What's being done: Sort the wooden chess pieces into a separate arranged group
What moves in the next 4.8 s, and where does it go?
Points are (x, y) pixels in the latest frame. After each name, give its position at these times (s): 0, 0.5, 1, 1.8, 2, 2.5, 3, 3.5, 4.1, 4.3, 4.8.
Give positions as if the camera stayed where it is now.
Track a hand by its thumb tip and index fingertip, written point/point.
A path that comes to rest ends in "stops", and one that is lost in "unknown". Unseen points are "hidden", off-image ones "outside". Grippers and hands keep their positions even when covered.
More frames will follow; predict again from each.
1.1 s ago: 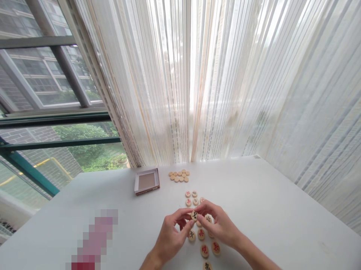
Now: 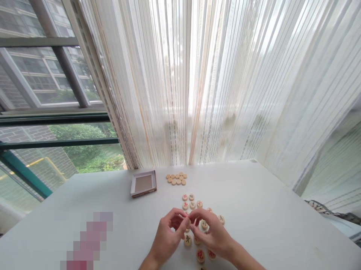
left hand: (190, 218)/(189, 219) (190, 221)/(189, 215) (189, 220)/(190, 212) (191, 222)/(191, 212) (192, 225)/(193, 215) (191, 224)/(190, 213) (189, 218)/(188, 218) (194, 225)/(193, 215) (190, 219)/(191, 217) (190, 219)/(190, 216) (192, 223)/(191, 214)
right hand: (191, 225)/(188, 222) (192, 222)/(190, 218) (194, 220)/(190, 216) (194, 219)/(190, 215) (194, 220)/(192, 218) (194, 222)/(191, 216) (193, 225)/(189, 220) (195, 221)/(193, 218) (195, 224)/(191, 219) (194, 223)/(190, 219) (195, 221)/(191, 216)

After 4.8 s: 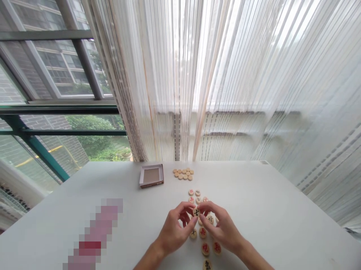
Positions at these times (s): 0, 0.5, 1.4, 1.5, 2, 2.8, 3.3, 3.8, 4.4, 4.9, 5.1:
round wooden chess piece with black character: (197, 212) (199, 217) (197, 215) (195, 213) (194, 214) (188, 202) (197, 211) stops
left hand: (198, 217)/(197, 209) (200, 221)/(200, 214) (195, 212)/(196, 213) (195, 212)/(196, 211) (196, 217)/(195, 210) (187, 201)/(188, 195) (198, 217)/(199, 205) (196, 215)/(197, 208) (198, 217)/(198, 206) (197, 217)/(196, 208) (197, 216)/(196, 207)
right hand: (201, 215)/(197, 210) (201, 213)/(201, 216) (199, 219)/(195, 212) (199, 218)/(196, 212) (198, 217)/(195, 212) (206, 204)/(201, 203) (200, 212)/(198, 209) (200, 216)/(194, 207) (200, 215)/(196, 208) (200, 215)/(198, 210) (201, 212)/(196, 208)

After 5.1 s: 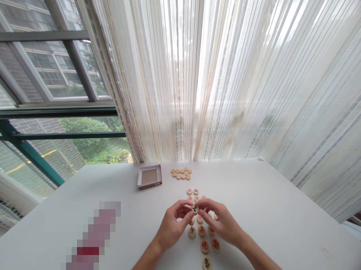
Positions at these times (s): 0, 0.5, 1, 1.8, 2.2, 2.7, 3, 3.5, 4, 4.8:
round wooden chess piece with black character: (195, 208) (197, 215) (197, 219) (194, 218) (194, 217) (194, 213) (191, 209) (191, 211) (190, 245) (192, 246)
left hand: (196, 215)/(194, 206) (197, 221)/(198, 212) (197, 223)/(200, 216) (195, 215)/(192, 213) (194, 212)/(193, 212) (196, 215)/(193, 210) (193, 212)/(193, 205) (195, 216)/(194, 207) (188, 252)/(191, 244) (187, 253)/(197, 249)
right hand: (200, 211)/(195, 207) (200, 218)/(198, 214) (198, 213)/(199, 217) (197, 218)/(193, 216) (198, 216)/(193, 213) (199, 214)/(193, 211) (214, 191)/(211, 190) (218, 186)/(217, 187) stops

